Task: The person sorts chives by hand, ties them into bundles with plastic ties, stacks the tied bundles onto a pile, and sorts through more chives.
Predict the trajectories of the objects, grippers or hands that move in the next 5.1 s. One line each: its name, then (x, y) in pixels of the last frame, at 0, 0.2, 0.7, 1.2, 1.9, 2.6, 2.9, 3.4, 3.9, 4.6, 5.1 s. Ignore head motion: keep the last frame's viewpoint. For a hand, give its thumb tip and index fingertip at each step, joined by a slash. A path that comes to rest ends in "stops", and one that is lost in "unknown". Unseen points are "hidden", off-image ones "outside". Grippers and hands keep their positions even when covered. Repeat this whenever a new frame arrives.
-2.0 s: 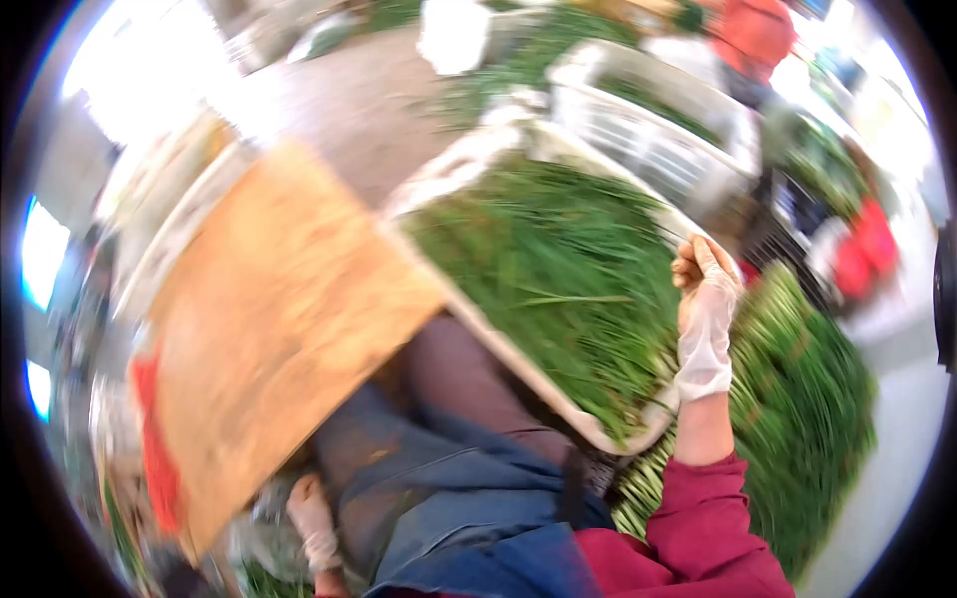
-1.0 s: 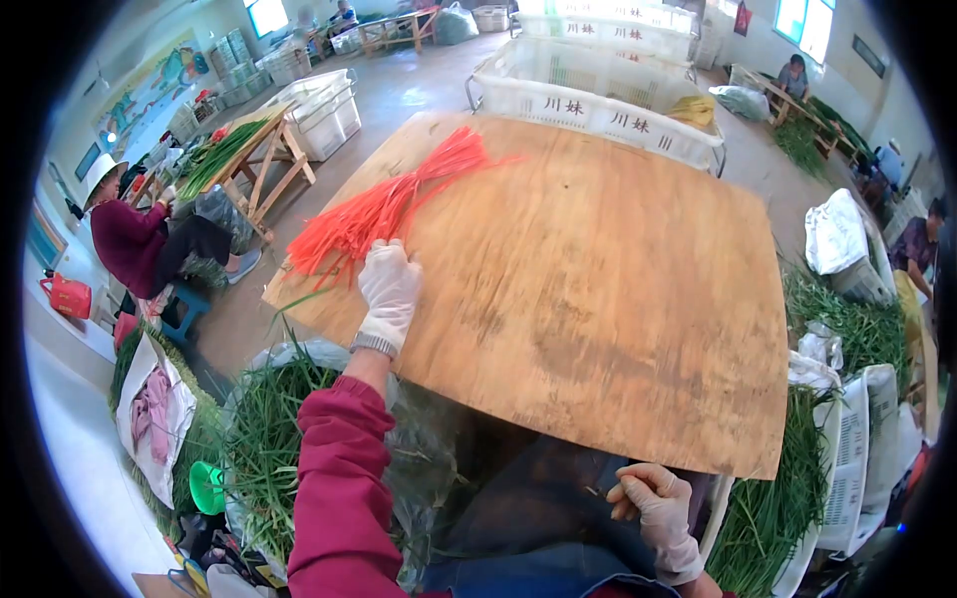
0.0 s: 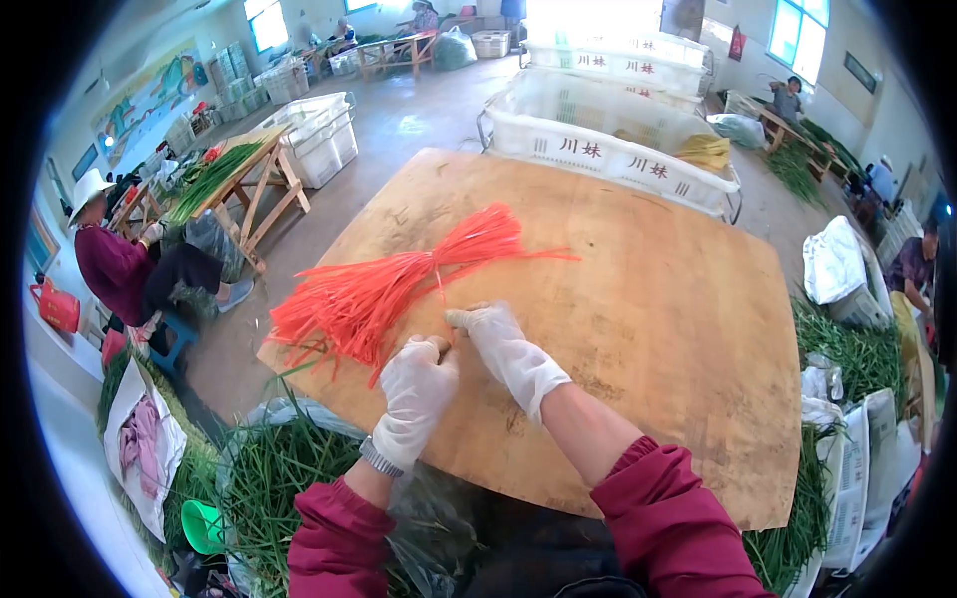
bundle of red plastic ties: (392, 278) (394, 273) (461, 259) (470, 248) (416, 265) (417, 274) (427, 260) stops
single red plastic tie: (446, 303) (448, 305) (486, 321) (503, 315) (802, 365) (758, 390) stops
left hand: (453, 351)/(443, 348) (406, 296)/(395, 267) (466, 277)/(456, 244) (476, 246)/(470, 241) (486, 266)/(483, 238) (462, 263)/(451, 252) (457, 293)/(452, 278) (705, 529)/(722, 518) (732, 546)/(735, 544) (731, 537)/(736, 535) (732, 537)/(737, 534)
right hand: (449, 315)/(453, 324) (448, 313)/(451, 319) (482, 321)/(484, 322) (504, 315)/(504, 316) (799, 381)/(793, 384) (745, 388)/(739, 390) (744, 397)/(734, 394) (833, 558)/(830, 554) (800, 544)/(798, 540) outside outside

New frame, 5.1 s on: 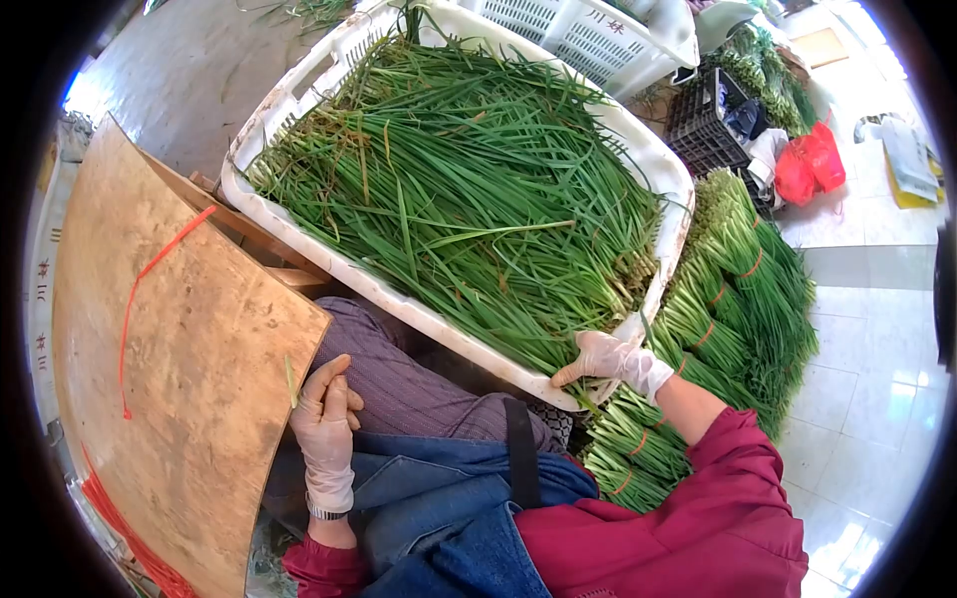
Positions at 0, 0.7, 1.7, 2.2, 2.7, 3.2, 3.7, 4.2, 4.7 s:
large bunch of untrimmed chives: (501, 314) (499, 314) (514, 284) (478, 307) (506, 304) hidden outside outside (218, 590)
right hand: (554, 388)/(571, 359) (553, 372)/(563, 348) (587, 296)/(577, 305) (539, 381)/(560, 338) (585, 582)/(657, 491) (349, 492)/(352, 472) (278, 401)/(259, 380) (369, 314)/(376, 299) outside/(272, 595)

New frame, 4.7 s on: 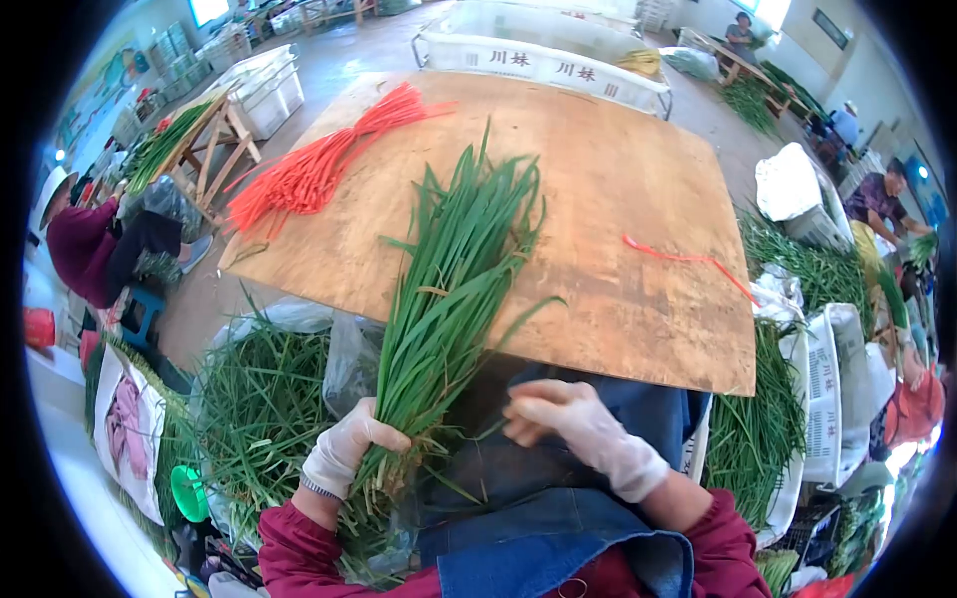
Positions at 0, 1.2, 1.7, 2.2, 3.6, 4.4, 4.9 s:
large bunch of untrimmed chives: (441, 299) (408, 321) (385, 319) (388, 311) (383, 316) (382, 328) (390, 327)
left hand: (404, 446)/(426, 408) (367, 404)/(397, 405) (320, 386)/(326, 378) (384, 430)/(351, 389) (363, 421)/(359, 415) (323, 431)/(325, 424) (375, 419)/(357, 408)
right hand: (527, 401)/(520, 393) (456, 348)/(437, 341) (401, 331)/(397, 323) (401, 329)/(396, 324) (412, 326)/(408, 313) (430, 337)/(429, 326) (448, 356)/(443, 351)

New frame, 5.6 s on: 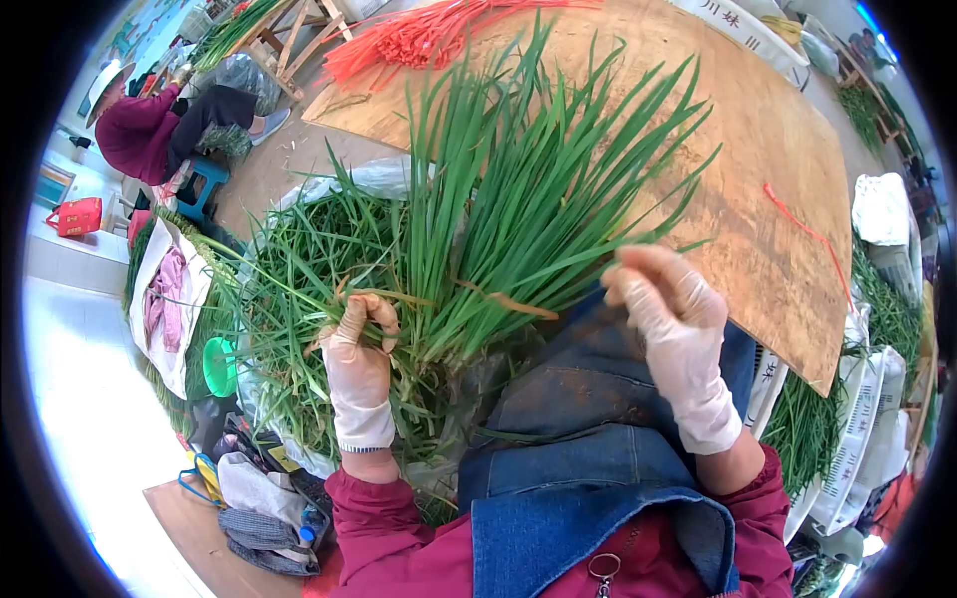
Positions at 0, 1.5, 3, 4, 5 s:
large bunch of untrimmed chives: (516, 209) (514, 189) (527, 203) stops
small bunch of cleaned chives: hidden hidden (434, 297) (461, 288) (683, 275)
left hand: (353, 294)/(371, 303) (312, 334)/(352, 357) (158, 424)/(184, 436) (475, 388)/(480, 378) (434, 309)/(439, 320)
right hand: (617, 284)/(618, 259) (448, 290)/(444, 287) (423, 301)/(431, 307) (477, 350)/(464, 329) (641, 317)/(620, 322)

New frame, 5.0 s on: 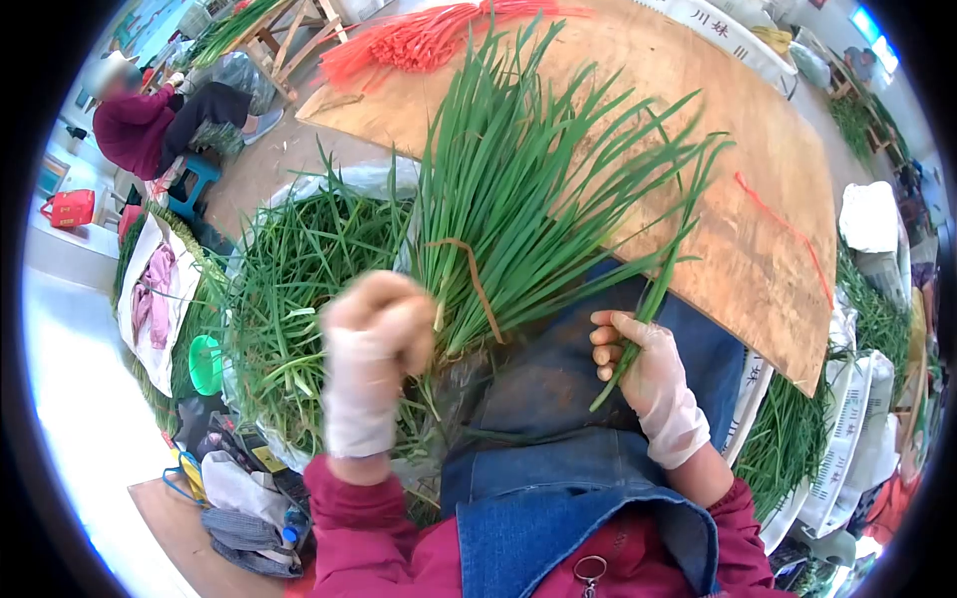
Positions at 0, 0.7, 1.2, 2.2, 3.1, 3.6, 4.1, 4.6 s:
large bunch of untrimmed chives: (508, 209) (508, 209) (508, 209) (500, 210) (486, 198) stops
small bunch of cleaned chives: (662, 272) (665, 268) (638, 269) (591, 263) (545, 270) (558, 274) (578, 277) (607, 287)
left hand: (415, 297)/(420, 308) (305, 281)/(320, 296) (170, 316)/(192, 315) (411, 338)/(413, 337) (295, 380)/(285, 379) (480, 387)/(488, 387) (313, 372)/(293, 344) (395, 239)/(398, 224)
right hand: (621, 314)/(600, 319) (610, 316)/(593, 319) (579, 324)/(571, 324) (524, 328)/(518, 335) (507, 311)/(492, 295) (509, 331)/(501, 318) (537, 315)/(524, 315) (581, 334)/(561, 331)

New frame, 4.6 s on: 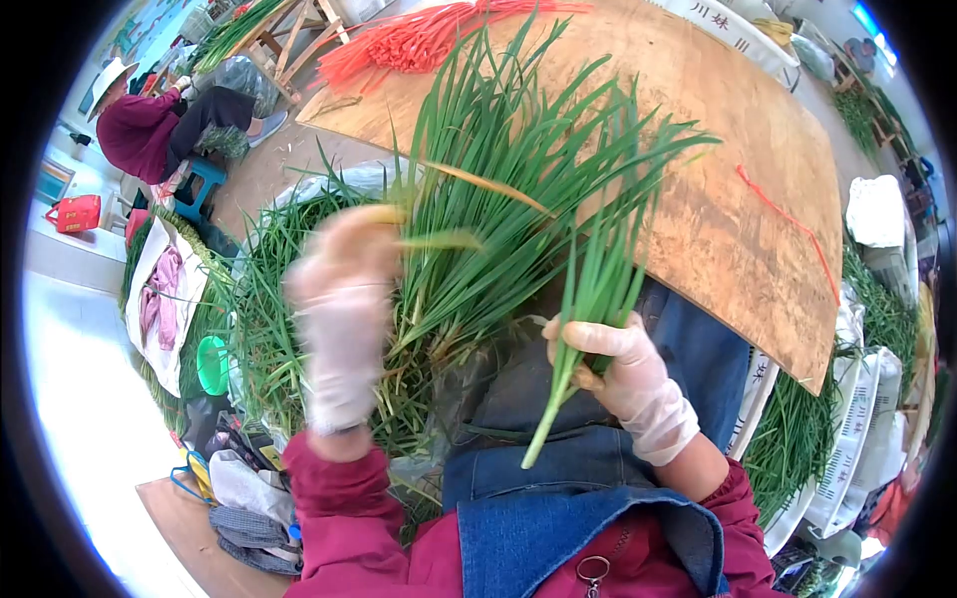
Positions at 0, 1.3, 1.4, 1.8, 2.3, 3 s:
large bunch of untrimmed chives: (486, 194) (486, 194) (486, 194) (478, 193) (457, 227) (457, 227)
small bunch of cleaned chives: (601, 284) (569, 261) (584, 259) (595, 261) (561, 247) (579, 248)
left hand: (387, 239)/(390, 225) (296, 337)/(304, 337) (286, 347)/(279, 347) (434, 319)/(417, 309) (494, 387)/(481, 377) (357, 371)/(366, 374)
right hand: (574, 332)/(555, 329) (536, 304)/(533, 308) (553, 303)/(543, 306) (565, 299)/(550, 302) (516, 279)/(518, 268) (529, 271)/(536, 257)

